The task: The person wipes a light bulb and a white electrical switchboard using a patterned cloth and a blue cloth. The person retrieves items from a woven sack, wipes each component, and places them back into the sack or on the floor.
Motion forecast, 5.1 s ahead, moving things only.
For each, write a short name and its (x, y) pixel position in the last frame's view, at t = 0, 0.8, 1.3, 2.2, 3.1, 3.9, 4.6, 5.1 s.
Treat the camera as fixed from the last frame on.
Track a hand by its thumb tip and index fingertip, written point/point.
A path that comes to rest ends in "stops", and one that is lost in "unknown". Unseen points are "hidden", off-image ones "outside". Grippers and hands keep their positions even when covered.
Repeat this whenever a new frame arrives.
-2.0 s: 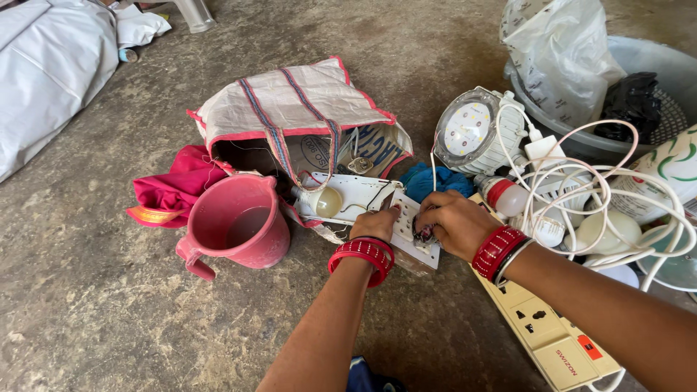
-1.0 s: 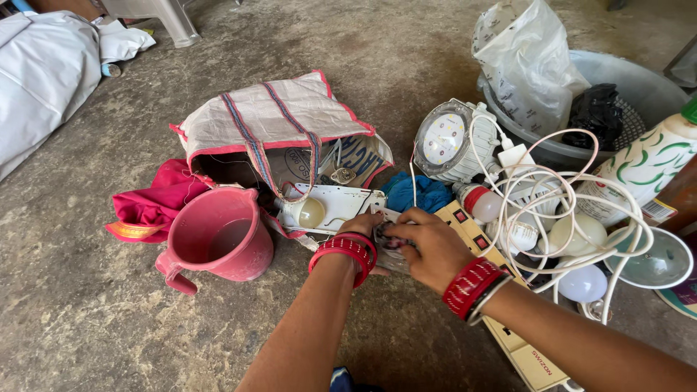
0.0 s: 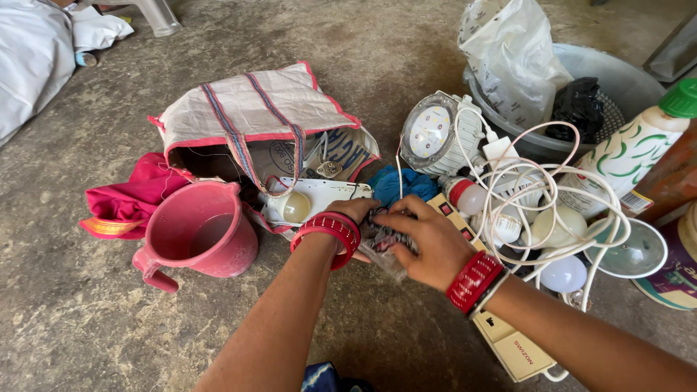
white switchboard with brown box: (381, 250) (397, 223) (407, 230) (404, 228) (390, 217) (383, 217) (377, 231) (389, 235)
patterned cloth: (387, 235) (401, 207) (404, 223) (401, 236) (391, 217) (424, 268) (381, 210) (426, 210)
left hand: (381, 198)/(380, 209) (384, 194)/(387, 201) (395, 200)/(398, 204) (395, 198)/(398, 208) (373, 182)/(381, 191) (360, 196)/(366, 195) (367, 203)/(364, 205) (380, 210)/(379, 216)
right hand: (398, 249)/(378, 221) (413, 220)/(402, 197) (425, 233)/(403, 222) (422, 244)/(399, 235) (404, 240)/(382, 221) (445, 273)/(418, 261) (389, 223)/(385, 198) (428, 212)/(418, 192)

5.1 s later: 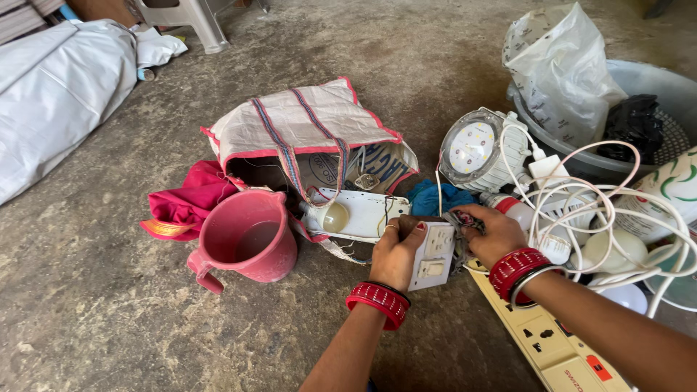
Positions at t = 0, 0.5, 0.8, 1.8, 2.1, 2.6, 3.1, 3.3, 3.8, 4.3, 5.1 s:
patterned cloth: (465, 228) (467, 223) (463, 220) (441, 216) (446, 215) (440, 225) (462, 246) (458, 246) (432, 249) (457, 250) (464, 250)
left hand: (420, 226)/(418, 232) (428, 225)/(422, 230) (426, 224)/(418, 229) (425, 224)/(424, 226) (423, 219)/(429, 219) (413, 217)/(419, 218) (414, 216)/(417, 221) (415, 215)/(417, 220) (409, 215)/(413, 221) (420, 219)/(413, 221) (429, 221)/(424, 222)
right hand: (467, 230)/(457, 209) (466, 228)/(461, 217) (462, 226)/(457, 212) (450, 221)/(439, 209) (453, 224)/(448, 208) (446, 264)/(431, 248) (469, 255)/(458, 236) (465, 255)/(454, 238) (439, 258)/(431, 243) (459, 254)/(451, 240) (466, 256)/(463, 238)

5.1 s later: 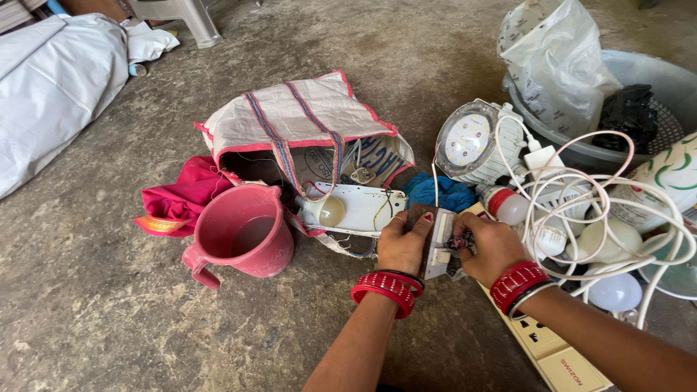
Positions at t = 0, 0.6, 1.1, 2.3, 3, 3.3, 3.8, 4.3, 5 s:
white switchboard with brown box: (435, 241) (426, 239) (426, 238) (404, 238) (420, 248) (418, 249) (421, 248) (418, 253) (426, 251)
patterned cloth: (461, 244) (439, 245) (456, 254) (444, 265) (452, 242) (455, 243) (460, 214) (411, 229) (469, 225)
left hand: (425, 215)/(421, 217) (413, 213)/(416, 216) (412, 212)/(414, 216) (372, 223)/(376, 217) (398, 222)/(403, 224) (398, 224)/(401, 227) (399, 222)/(402, 225) (398, 225)/(401, 223) (412, 233)/(403, 240)
right hand: (463, 251)/(460, 232) (443, 250)/(433, 236) (457, 261)/(452, 245) (448, 276)/(441, 264) (450, 235)/(449, 222) (457, 233)/(456, 223) (449, 217)/(453, 206) (427, 232)/(413, 221) (469, 219)/(470, 208)

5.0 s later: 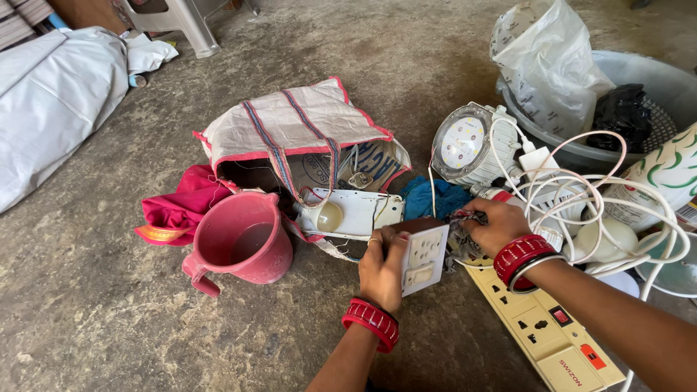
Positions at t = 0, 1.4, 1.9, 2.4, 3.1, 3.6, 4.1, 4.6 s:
white switchboard with brown box: (420, 256) (387, 220) (384, 242) (364, 242) (356, 243) (346, 225) (392, 232) (395, 232)
patterned cloth: (463, 230) (486, 204) (393, 236) (434, 245) (430, 263) stops
blue cloth: (433, 197) (433, 197) (433, 197) (433, 197) (417, 204) (419, 195) (407, 132) (431, 210)
left hand: (406, 239)/(397, 246) (349, 212)/(364, 207) (347, 221)/(371, 217) (316, 229)/(337, 233) (306, 229)/(331, 229) (294, 213)/(319, 210) (342, 212)/(362, 216) (348, 211)/(369, 214)
right hand: (463, 224)/(464, 213) (493, 185)/(492, 185) (408, 254)/(393, 237) (457, 258)/(435, 228) (442, 211)/(441, 189) (441, 175)/(439, 169) (444, 43)/(435, 49) (449, 199)/(458, 181)

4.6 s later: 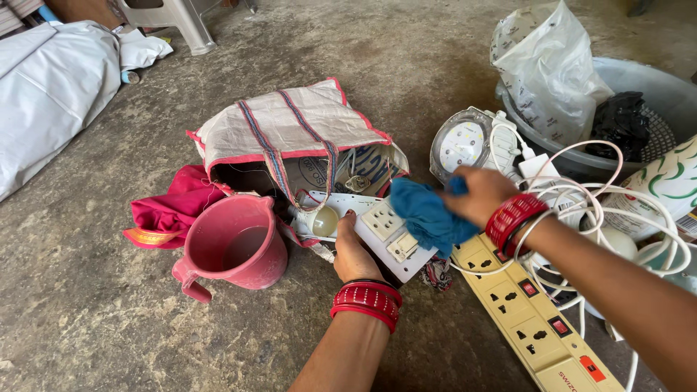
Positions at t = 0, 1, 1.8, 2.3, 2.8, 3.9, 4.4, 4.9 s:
white switchboard with brown box: (394, 236) (389, 228) (400, 233) (418, 228) (399, 239) (387, 213) (318, 187) (381, 209)
blue cloth: (431, 213) (458, 176) (434, 54) (477, 138) (504, 192) (480, 158) (517, 177) (500, 105)
left hand: (346, 214)/(368, 217) (337, 210)/(359, 205) (351, 213)/(370, 219) (360, 211)/(377, 220) (350, 214)/(370, 223) (332, 196)/(353, 198) (259, 182)/(290, 176) (333, 190)/(345, 197)
right hand: (449, 202)/(459, 183) (492, 157)/(477, 157) outside unknown

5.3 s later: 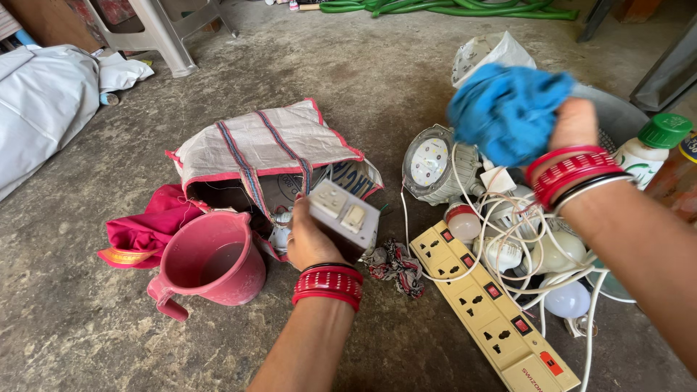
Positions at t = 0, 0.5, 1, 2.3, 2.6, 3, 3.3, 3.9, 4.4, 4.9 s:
white switchboard with brown box: (343, 217) (380, 241) (370, 211) (393, 218) (391, 212) (372, 213) (362, 210) (386, 210) (385, 229) (384, 250)
blue cloth: (507, 112) (368, 206) (401, 195) (410, 195) (459, 177) (400, 220) (390, 220) (427, 187) (385, 200) (394, 221)
left hand: (297, 199)/(312, 203) (351, 210)/(367, 203) (325, 200)/(344, 189) (341, 203)/(359, 194) (334, 198)/(355, 191) (333, 204)/(351, 199) (333, 203)/(346, 200) (344, 192)/(360, 182) (334, 184)/(373, 176) (356, 183)/(379, 209)
right hand: (548, 89)/(526, 89) (385, 198)/(375, 179) (419, 203)/(413, 182) (438, 212)/(412, 189) (478, 181)/(452, 165) (414, 235)/(402, 206) (410, 249)/(382, 233) (442, 204)/(425, 177) (389, 235)/(374, 201) (385, 205)/(381, 183)

